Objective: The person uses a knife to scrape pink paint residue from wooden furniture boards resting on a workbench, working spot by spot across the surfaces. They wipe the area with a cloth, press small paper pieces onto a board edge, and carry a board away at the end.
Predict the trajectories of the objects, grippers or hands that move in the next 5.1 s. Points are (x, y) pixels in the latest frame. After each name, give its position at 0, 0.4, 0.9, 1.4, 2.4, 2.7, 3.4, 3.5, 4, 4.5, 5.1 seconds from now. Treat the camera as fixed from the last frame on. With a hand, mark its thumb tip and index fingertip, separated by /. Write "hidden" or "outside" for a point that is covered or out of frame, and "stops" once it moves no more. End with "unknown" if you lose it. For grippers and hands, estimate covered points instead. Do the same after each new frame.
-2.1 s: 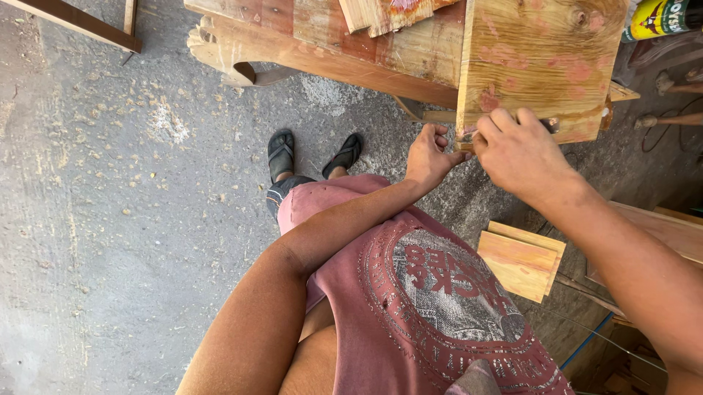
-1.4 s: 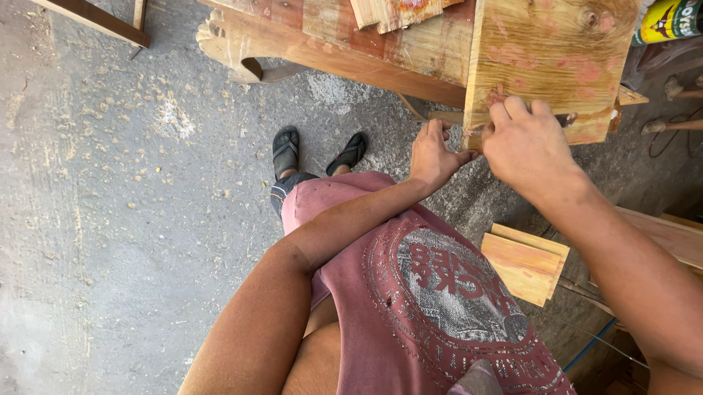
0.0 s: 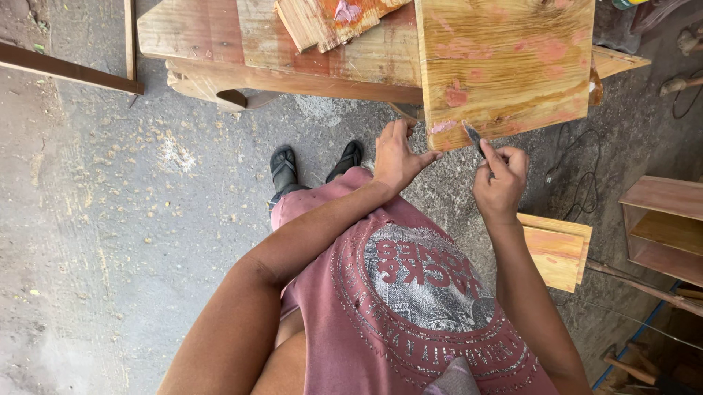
small knife with dark handle: (479, 145) (469, 162) (431, 165) (451, 153) (454, 177) (470, 156) (485, 107) (484, 105) (475, 102) (480, 110) (483, 110)
left hand: (439, 155)/(413, 125) (423, 153)/(397, 127) (405, 152)/(375, 126) (407, 152)/(374, 130) (418, 154)/(390, 126) (432, 155)/(402, 129) (454, 147)/(424, 113) stops
right hand: (484, 163)/(480, 141) (470, 171)/(477, 148) (421, 165)/(438, 146) (448, 153)/(449, 153) (456, 182)/(461, 165) (480, 172)/(473, 153) (472, 130)/(475, 124) (468, 128)/(474, 121) (459, 124)/(467, 118) (464, 134)/(468, 126) (465, 130)/(470, 123)

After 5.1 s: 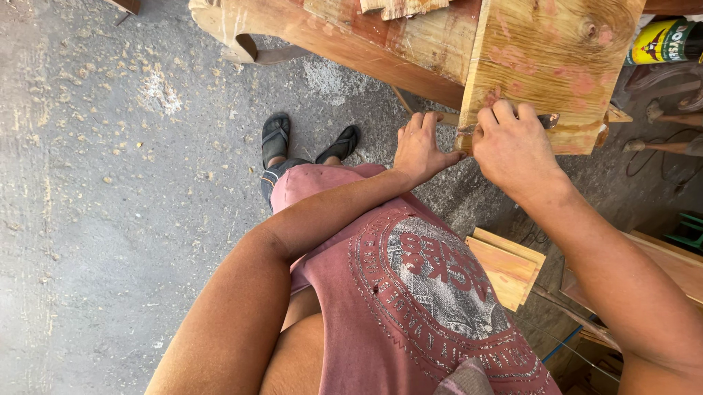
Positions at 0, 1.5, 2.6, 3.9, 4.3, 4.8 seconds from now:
small knife with dark handle: (505, 125) (511, 127) (502, 126) (508, 153) (502, 176) (478, 153)
left hand: (461, 157)/(439, 116) (457, 140)/(444, 129) (448, 141)/(447, 130) (431, 147)/(435, 137) (421, 153)/(424, 136) (402, 152)/(404, 122)
right hand: (484, 141)/(489, 135) (492, 142)/(494, 133) (493, 138)/(494, 129) (488, 164)/(490, 152) (507, 187)/(505, 172) (482, 165)/(484, 152)

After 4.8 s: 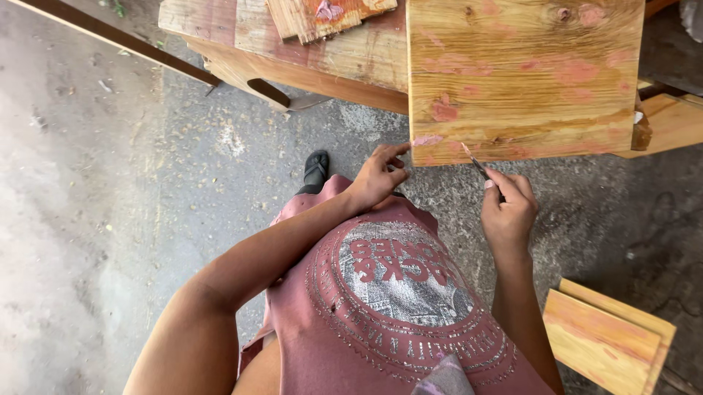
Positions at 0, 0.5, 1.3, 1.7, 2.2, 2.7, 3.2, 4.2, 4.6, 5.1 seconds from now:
small knife with dark handle: (483, 171) (490, 145) (458, 138) (472, 114) (459, 149) (459, 129) (452, 133) (460, 130) stops
left hand: (404, 175)/(409, 146) (390, 157)/(381, 138) (394, 155)/(373, 130) (395, 155)/(371, 129) (398, 157)/(367, 126) (399, 157)/(366, 124) (399, 157)/(364, 122) (397, 161)/(364, 123) (397, 159)/(361, 122) (398, 156)/(362, 116)
right hand: (490, 184)/(490, 169) (488, 150)/(487, 136) (443, 140)/(426, 132) (451, 121)/(438, 115) (449, 142)/(434, 141) (447, 130)/(429, 128) (442, 133)/(424, 131) (456, 129)/(438, 128) stops

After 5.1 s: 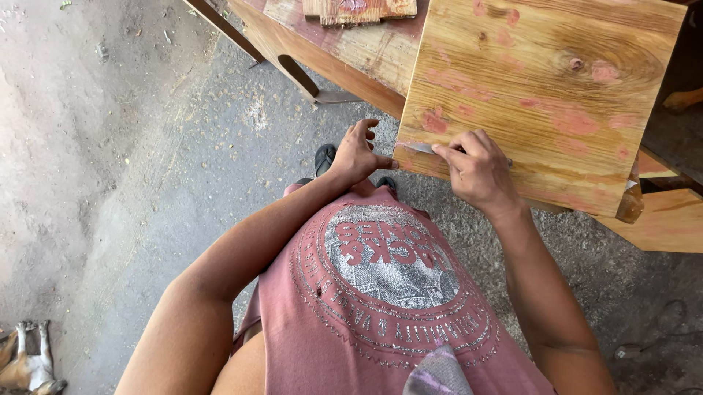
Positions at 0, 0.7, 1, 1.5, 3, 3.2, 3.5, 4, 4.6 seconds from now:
small knife with dark handle: (448, 153) (465, 133) (467, 169) (405, 90) (351, 18) stops
wood scrap with pink putty: (358, 9) (358, 9) (358, 9) (374, 12) outside stops
left hand: (395, 168)/(373, 122) (393, 161)/(369, 121) (339, 122)/(330, 114) (348, 64)/outside (393, 244)/(388, 237) (408, 253)/(411, 251) (496, 185)/(495, 182) outside (698, 232)/outside
right hand: (450, 156)/(434, 150) (475, 144)/(466, 130) (476, 183)/(477, 169) (428, 128)/(428, 109) (401, 299)/(409, 295) (422, 319)/(431, 316) (485, 319)/(496, 314) (571, 337)/(582, 330) outside

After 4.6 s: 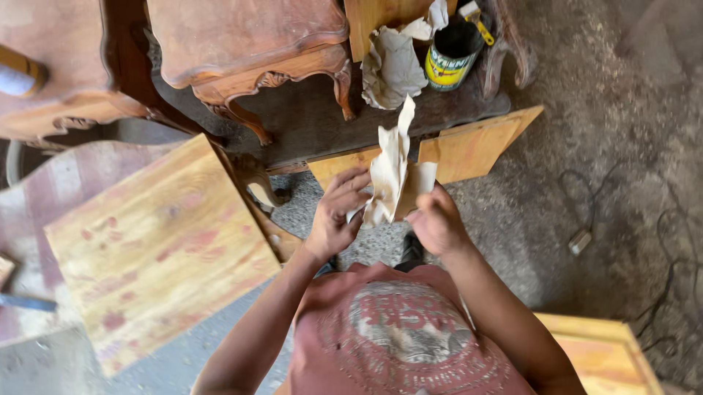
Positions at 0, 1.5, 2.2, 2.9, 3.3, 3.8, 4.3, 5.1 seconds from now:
crumpled off-white paper sheet: (395, 170) (447, 191) (444, 150) (441, 137) (420, 146) (405, 128) (393, 150) (397, 195)
left hand: (365, 207)/(373, 192) (448, 185)/(423, 156) (444, 173)/(427, 163) (422, 175)/(411, 172) (422, 112)/(420, 116) (381, 119)/(386, 113) (338, 158)/(334, 154) (354, 173)/(354, 172)
right hand: (425, 201)/(410, 180) (471, 140)/(475, 137) (479, 100)/(489, 104) (463, 135)/(470, 134) (457, 118)/(460, 117) (473, 107)/(470, 83) (355, 154)/(355, 151) (360, 162)/(358, 150)

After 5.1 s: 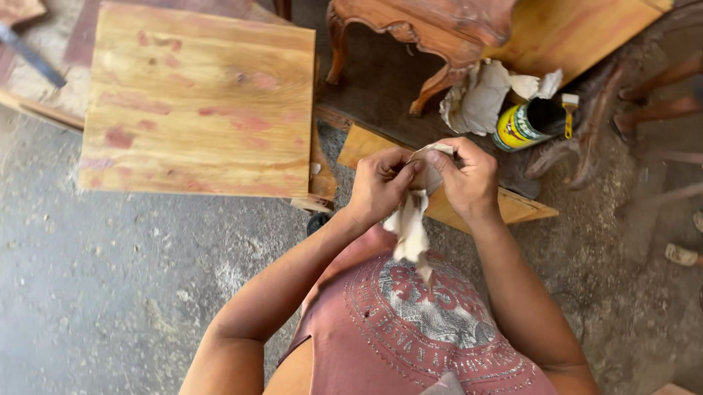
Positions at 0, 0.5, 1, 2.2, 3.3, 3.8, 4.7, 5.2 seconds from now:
crumpled off-white paper sheet: (417, 203) (405, 207) (409, 201) (426, 185) (378, 193) (463, 143) hidden hidden
small torn paper piece: hidden hidden hidden hidden (400, 163) (369, 148) (331, 196) (248, 236)
left hand: (415, 161)/(414, 161) (431, 161)/(428, 165) (432, 148)/(426, 155) (431, 151)/(432, 160) (396, 152)/(399, 164) (356, 139)/(359, 143) (325, 192)/(312, 182) (231, 243)/(233, 241)
right hand: (428, 155)/(433, 145) (437, 165)/(443, 157) (441, 165)/(447, 156) (445, 170)/(456, 160) (383, 219)/(402, 176) (456, 146)/(457, 144) (343, 197)/(340, 184) (261, 227)/(259, 222)

